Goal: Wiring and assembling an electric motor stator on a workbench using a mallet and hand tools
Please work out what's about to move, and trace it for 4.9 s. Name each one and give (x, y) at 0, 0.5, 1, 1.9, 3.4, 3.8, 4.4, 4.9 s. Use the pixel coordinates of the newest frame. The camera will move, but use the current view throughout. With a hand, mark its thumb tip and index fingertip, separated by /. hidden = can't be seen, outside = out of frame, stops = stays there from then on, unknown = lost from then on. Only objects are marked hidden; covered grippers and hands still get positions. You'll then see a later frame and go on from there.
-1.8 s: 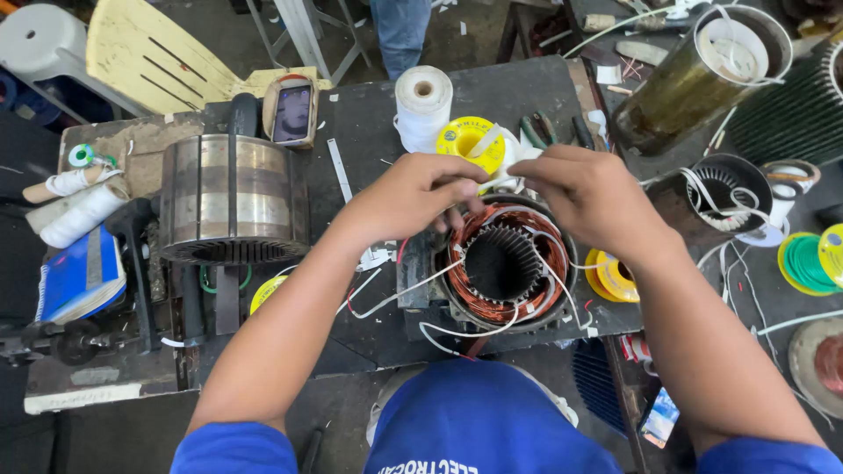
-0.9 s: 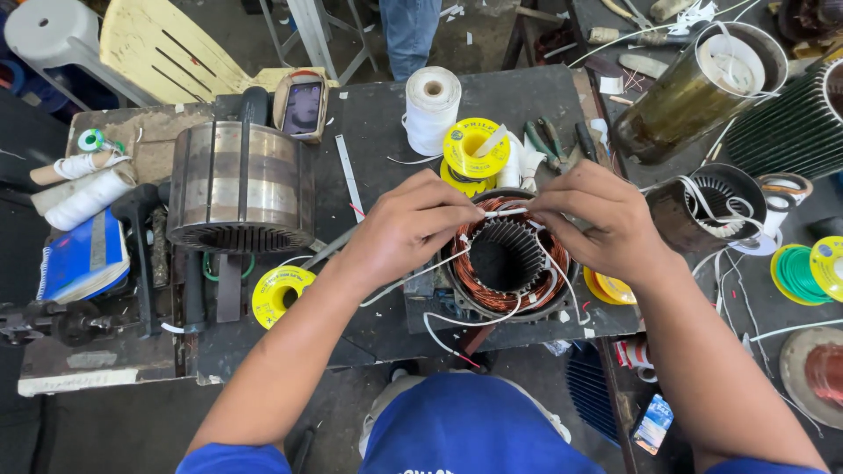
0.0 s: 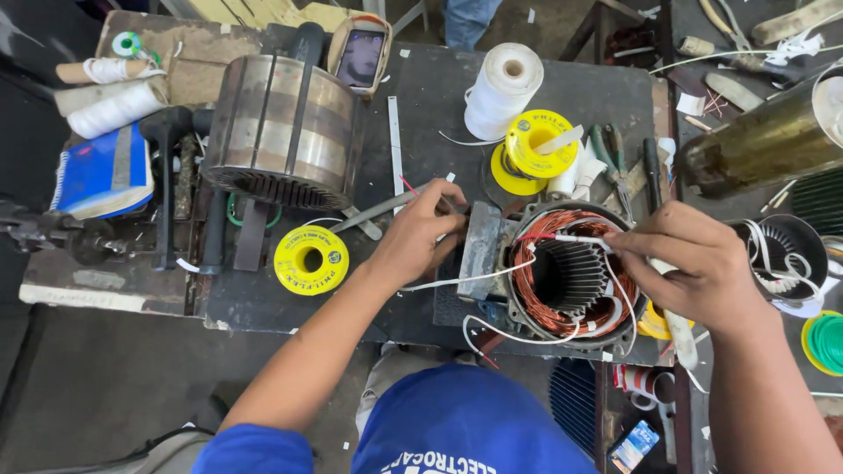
white sleeved lead wires with red tips: (577, 240) (561, 252) (559, 276) (551, 288) (559, 287) (569, 285) (556, 276) (538, 260)
left hand: (457, 234)/(459, 228) (460, 246)/(467, 234) (483, 251)/(489, 242) (482, 240)/(498, 237) (454, 242)/(474, 234) (474, 229)/(482, 233) (496, 242)/(488, 243) (485, 235)/(494, 235)
right hand: (617, 246)/(609, 240) (599, 273)/(600, 258) (584, 294)/(596, 301) (571, 311)/(604, 346) (585, 307)/(590, 319) (590, 311)/(594, 317) (565, 304)/(577, 313) (547, 278)/(553, 288)

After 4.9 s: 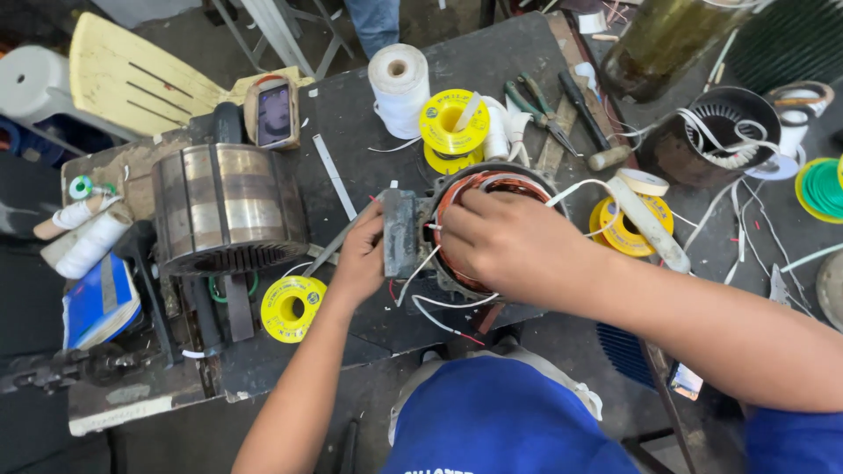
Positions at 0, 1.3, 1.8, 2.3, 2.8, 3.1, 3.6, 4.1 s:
white sleeved lead wires with red tips: (433, 226) (485, 213) (487, 211) (467, 204) (451, 216) (423, 223) stops
left hand: (408, 222)/(418, 218) (421, 221)/(433, 215) (425, 206)/(436, 220) (434, 193)/(407, 218) (379, 248)/(386, 214) (386, 221)/(396, 202) (388, 215)/(382, 204) (395, 226)/(405, 226)
right hand: (445, 240)/(460, 247) (532, 222)/(513, 213) (531, 222)/(516, 209) (500, 217)/(496, 207) (478, 212)/(504, 208) (454, 221)/(471, 215) (447, 230)/(451, 242) (437, 219)/(445, 217)

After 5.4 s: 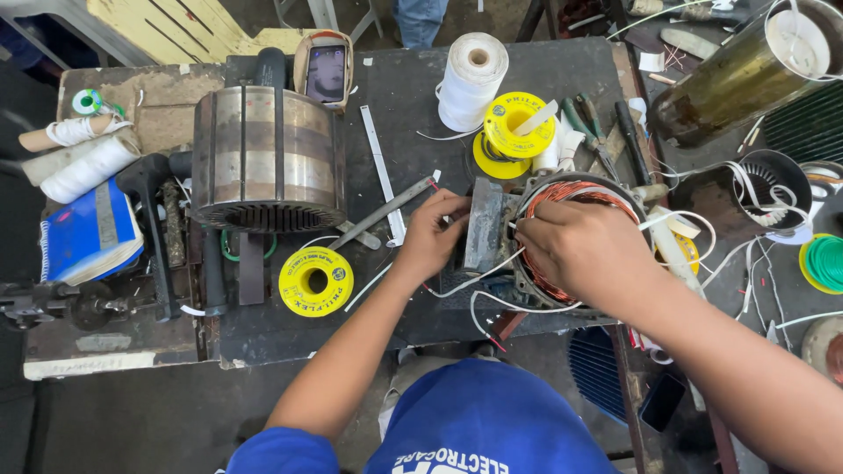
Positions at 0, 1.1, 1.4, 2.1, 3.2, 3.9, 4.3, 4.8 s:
white sleeved lead wires with red tips: hidden (461, 211) (460, 208) (449, 212) (439, 232) (439, 233) (445, 233) (451, 232)
left hand: (476, 217)/(480, 207) (450, 213)/(447, 213) (455, 212)/(459, 199) (428, 215)/(433, 211) (406, 237)/(409, 235) (392, 230)/(401, 230) (395, 234)/(401, 238) (409, 224)/(419, 219)
right hand: (525, 236)/(531, 238) (540, 219)/(548, 222) (532, 219)/(528, 232) (533, 210)/(534, 210) (537, 193)/(533, 194) (566, 200)/(527, 198) (577, 198)/(543, 191) (573, 194)/(537, 191)

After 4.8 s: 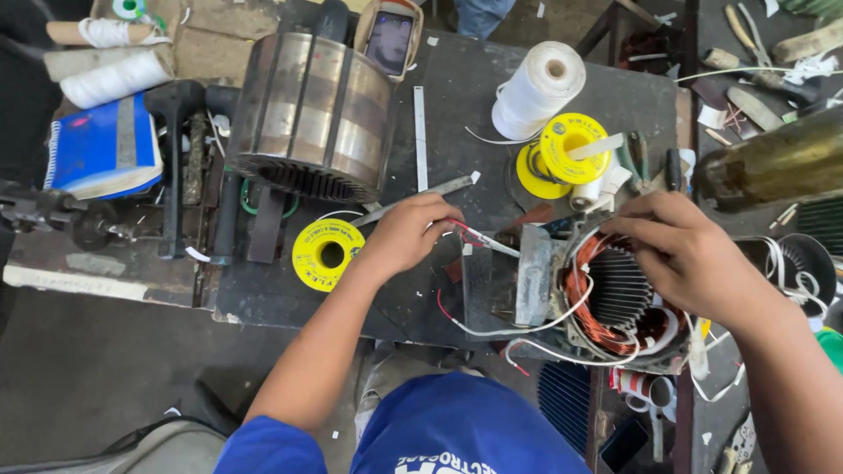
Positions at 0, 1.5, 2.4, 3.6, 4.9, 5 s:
motor stator with copper windings: (616, 290) (619, 297) (630, 292) (637, 294) (649, 303) (651, 302)
white sleeved lead wires with red tips: (490, 242) (481, 245) (512, 203) stops
flat off-white tapered stick: (697, 348) (697, 348) (697, 348) (697, 348) (697, 348) (700, 312)
left hand: (451, 223)/(462, 221) (434, 237)/(450, 246) (590, 226)/(601, 212) (628, 235)/(668, 239) (684, 281)/(698, 292) (683, 283)/(695, 292)
right hand: (639, 240)/(602, 228) (642, 249)/(597, 228) (674, 240)/(654, 238) (700, 296)/(696, 286) (696, 333)/(700, 321) (706, 328)/(708, 318)

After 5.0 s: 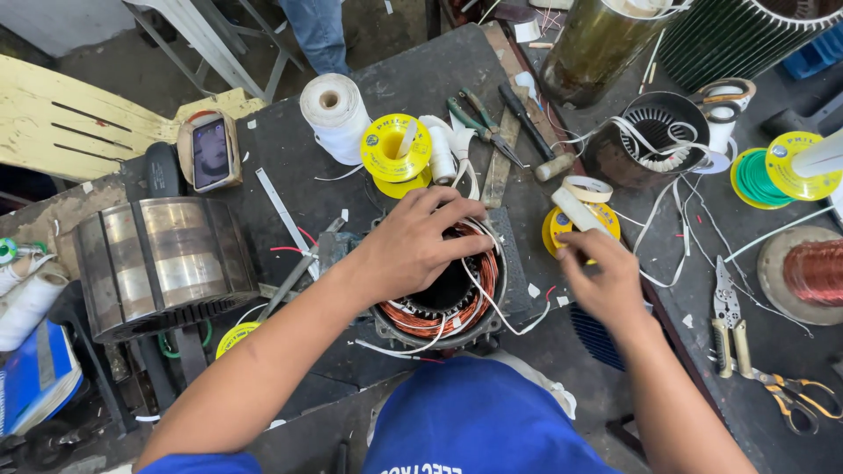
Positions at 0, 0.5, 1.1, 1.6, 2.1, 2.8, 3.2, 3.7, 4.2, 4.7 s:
motor stator with copper windings: (441, 279) (438, 276) (435, 277) (428, 279) (431, 275) (431, 271) (420, 259) (411, 261) (402, 264) (402, 269)
flat off-white tapered stick: (586, 221) (580, 217) (709, 235) (566, 347) (541, 318) (514, 290) (559, 283) (545, 243) (540, 239) (531, 215)
left hand: (465, 244)/(482, 244) (462, 238)/(488, 237) (445, 239)/(476, 222) (450, 238)/(471, 221) (452, 239)/(467, 216) (451, 236)/(464, 220) (379, 221)/(389, 210) (362, 254)/(370, 228) (350, 256)/(358, 233) (347, 257)/(359, 238)
right hand: (559, 249)/(556, 240) (590, 247)/(602, 226) (603, 234)/(645, 210) (499, 286)/(502, 298) (520, 318)/(534, 339) (490, 310)/(514, 326) (546, 294)/(560, 298) (422, 199)/(443, 204) (403, 203)/(425, 199) (364, 198)/(392, 207)

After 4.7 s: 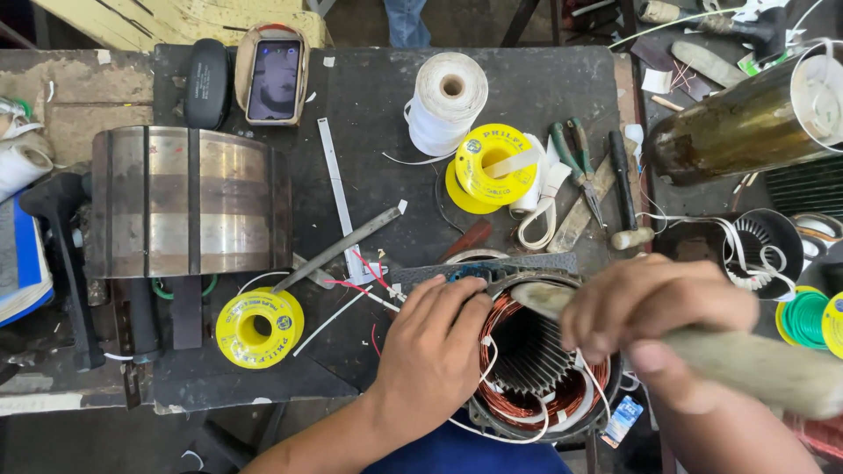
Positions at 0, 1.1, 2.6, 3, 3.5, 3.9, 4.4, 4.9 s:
motor stator with copper windings: (533, 358) (543, 348) (527, 339) (533, 349) stops
flat off-white tapered stick: (685, 345) (826, 386) (736, 370) (791, 382) (759, 371) (704, 366) (707, 373) outside
left hand: (470, 318)/(490, 300) (483, 305)/(512, 282) (604, 427)/(615, 398) (605, 443)/(598, 406) (595, 435)/(594, 405) (595, 438)/(597, 408) (595, 440)/(595, 402) outside/(579, 447)
right hand: (636, 351)/(631, 350) outside/(800, 388) (675, 365)/(688, 360) (764, 362)/(773, 366) (702, 343)/(737, 355) (638, 342)/(658, 361) (628, 367)/(664, 376) outside

